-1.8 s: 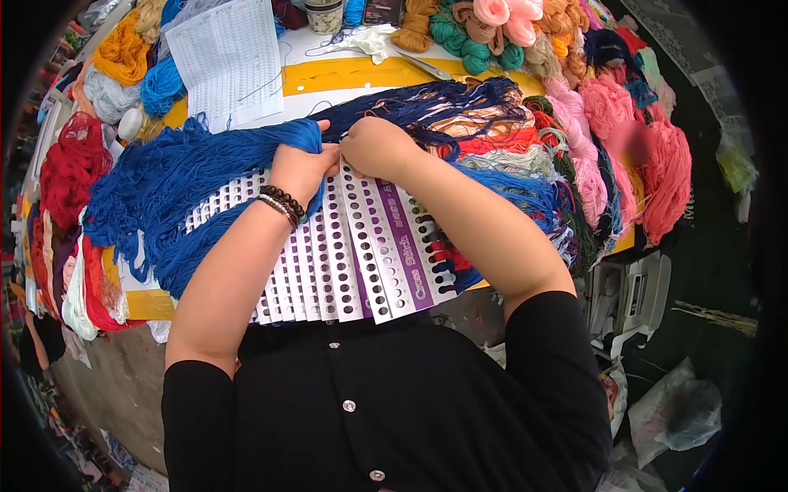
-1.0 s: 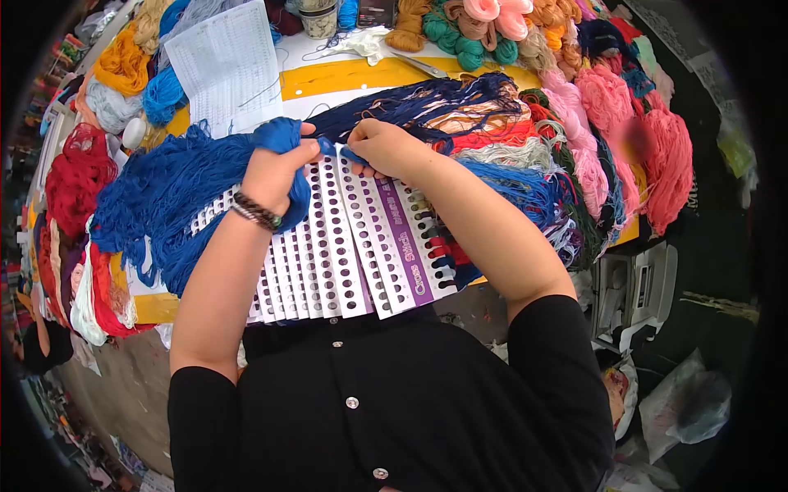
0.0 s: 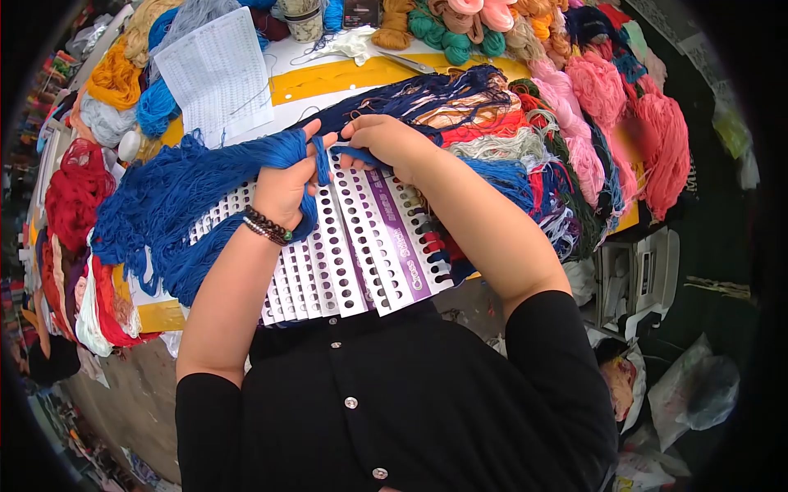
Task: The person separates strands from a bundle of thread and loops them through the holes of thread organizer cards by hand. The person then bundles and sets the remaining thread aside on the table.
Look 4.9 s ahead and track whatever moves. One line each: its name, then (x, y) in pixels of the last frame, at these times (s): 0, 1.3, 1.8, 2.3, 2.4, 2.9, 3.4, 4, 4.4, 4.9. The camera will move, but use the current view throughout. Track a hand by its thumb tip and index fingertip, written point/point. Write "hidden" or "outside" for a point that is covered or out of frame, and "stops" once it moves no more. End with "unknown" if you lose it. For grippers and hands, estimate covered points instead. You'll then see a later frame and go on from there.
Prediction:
blue thread bundle: (281, 150) (185, 231) (223, 296) (215, 306) (210, 306) (225, 301) (217, 302) (220, 298) stops
small bunch of blue strands: (350, 153) (272, 167) stops
small bunch of blue strands: hidden hidden hidden hidden (257, 313) (275, 282) (273, 285) (272, 280) (273, 282) (278, 282)
fanned stack of thread organizer cards: (332, 246) (275, 277) stops
left hand: (318, 156)/(319, 125) (211, 244)/(218, 214) (262, 314)/(268, 270) (249, 300)/(261, 290) (233, 294)/(246, 283) (265, 315)/(261, 271) (250, 297)/(260, 279) (246, 291)/(254, 272) (255, 316)/(257, 261) (261, 314)/(262, 267)
right hand: (351, 141)/(344, 138) (278, 224)/(282, 218) (272, 299)/(265, 301) (266, 310)/(260, 308) (268, 299)/(261, 301) (269, 305)/(266, 301) (267, 304)/(262, 300) (264, 298)/(263, 298) (261, 303)/(260, 308) (266, 299)/(262, 301)

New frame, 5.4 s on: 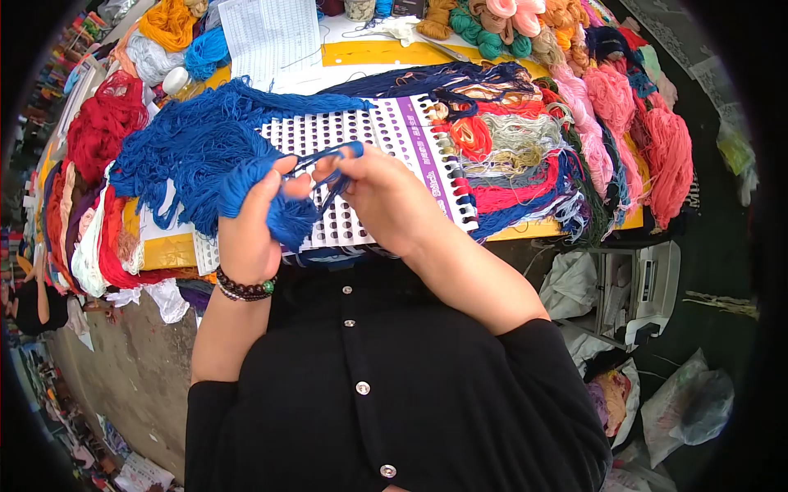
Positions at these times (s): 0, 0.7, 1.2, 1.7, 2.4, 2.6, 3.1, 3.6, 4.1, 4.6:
blue thread bundle: (249, 187) (271, 188) (275, 186) (271, 189) (265, 185) (263, 183) (183, 202) (209, 179) (337, 86) (344, 87)
small bunch of blue strands: (341, 154) (335, 169) (333, 170) (336, 169) (342, 165) (348, 161) (489, 136) (561, 156) (526, 131) (520, 129)
fanned stack of thread organizer cards: (336, 197) (336, 197) (336, 197) (336, 197) (336, 197) (336, 197) (336, 197) (336, 197) (371, 178) (370, 187)
left hand: (273, 176)/(292, 165) (297, 203)/(313, 164) (307, 208)/(318, 163) (300, 202)/(315, 169) (297, 177)/(315, 174) (288, 173)/(307, 170) (113, 196)/(109, 176) (168, 115)/(185, 101) (377, 81)/(377, 88) (389, 102)/(384, 92)
right hand: (345, 153)/(341, 159) (316, 187)/(311, 184) (313, 192)/(314, 200) (322, 187)/(323, 197) (325, 185)/(325, 189) (333, 181)/(336, 184) (585, 104)/(583, 108) (563, 66)/(557, 61) (398, 95)/(396, 108) (395, 97)/(395, 113)

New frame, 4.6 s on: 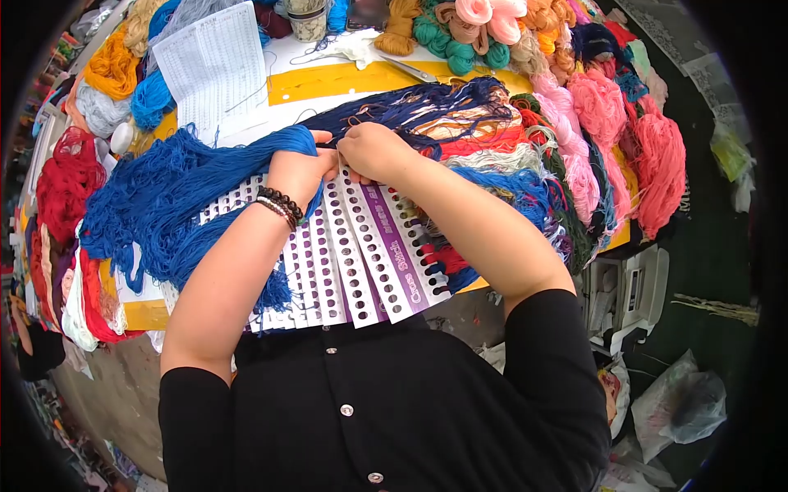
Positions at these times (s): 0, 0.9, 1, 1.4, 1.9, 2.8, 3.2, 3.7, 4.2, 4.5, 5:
blue thread bundle: (286, 143) (271, 143) (275, 145) (291, 141) (199, 197) (110, 428) (176, 443) (130, 393) (185, 423) (186, 424) (176, 439)
small bunch of blue strands: (492, 182) (355, 163) (359, 161) (360, 165) (282, 159) (247, 178) (247, 178) hidden hidden hidden hidden
fanned stack of thread organizer cards: (326, 252) (326, 252) (325, 252) (325, 252) (320, 246) (264, 220) stops
left hand: (337, 156)/(333, 141) (317, 138)/(315, 125) (324, 145)/(329, 127) (324, 144)/(337, 140) (163, 146)/(175, 128) unknown
right hand: (344, 150)/(346, 167) (359, 152)/(351, 151) (360, 147)/(350, 147) (357, 155)/(350, 154) (362, 158)/(351, 155) (161, 378)/(119, 347) (157, 451)/(165, 451) (127, 442)/(123, 436) (188, 464)/(186, 452) (188, 460)/(183, 445) (176, 484)/(170, 474)

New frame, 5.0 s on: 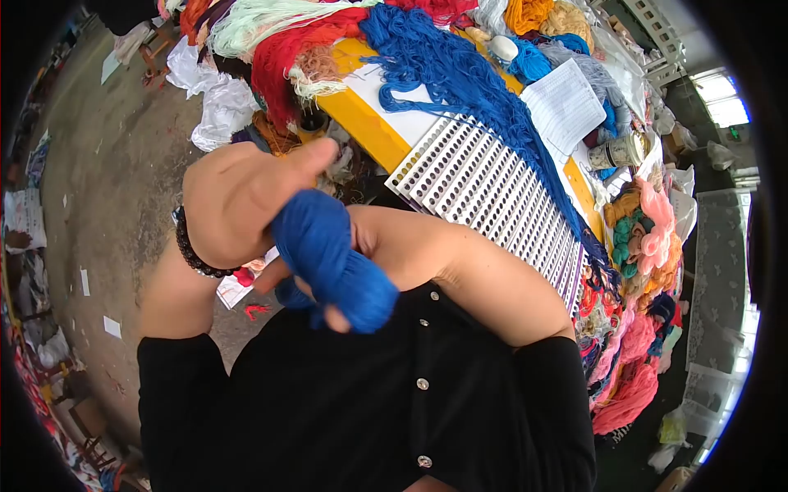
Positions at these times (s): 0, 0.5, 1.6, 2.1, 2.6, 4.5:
blue thread bundle: (330, 258) (358, 197) (223, 229) (244, 227) (244, 227) hidden
fanned stack of thread organizer cards: (492, 203) (492, 203) (492, 203) (576, 235) (545, 230) (640, 154)
left hand: (302, 200)/(335, 150) (312, 229)/(300, 174) (234, 286)/(220, 257) (335, 233)/(340, 215) (474, 129)/(489, 114) (668, 217)/(641, 221)
right hand: (337, 327)/(301, 294) (403, 192)/(400, 186) (377, 231)/(375, 214) (498, 261)/(497, 244) (577, 209)/(580, 202) (529, 174)/(537, 157)

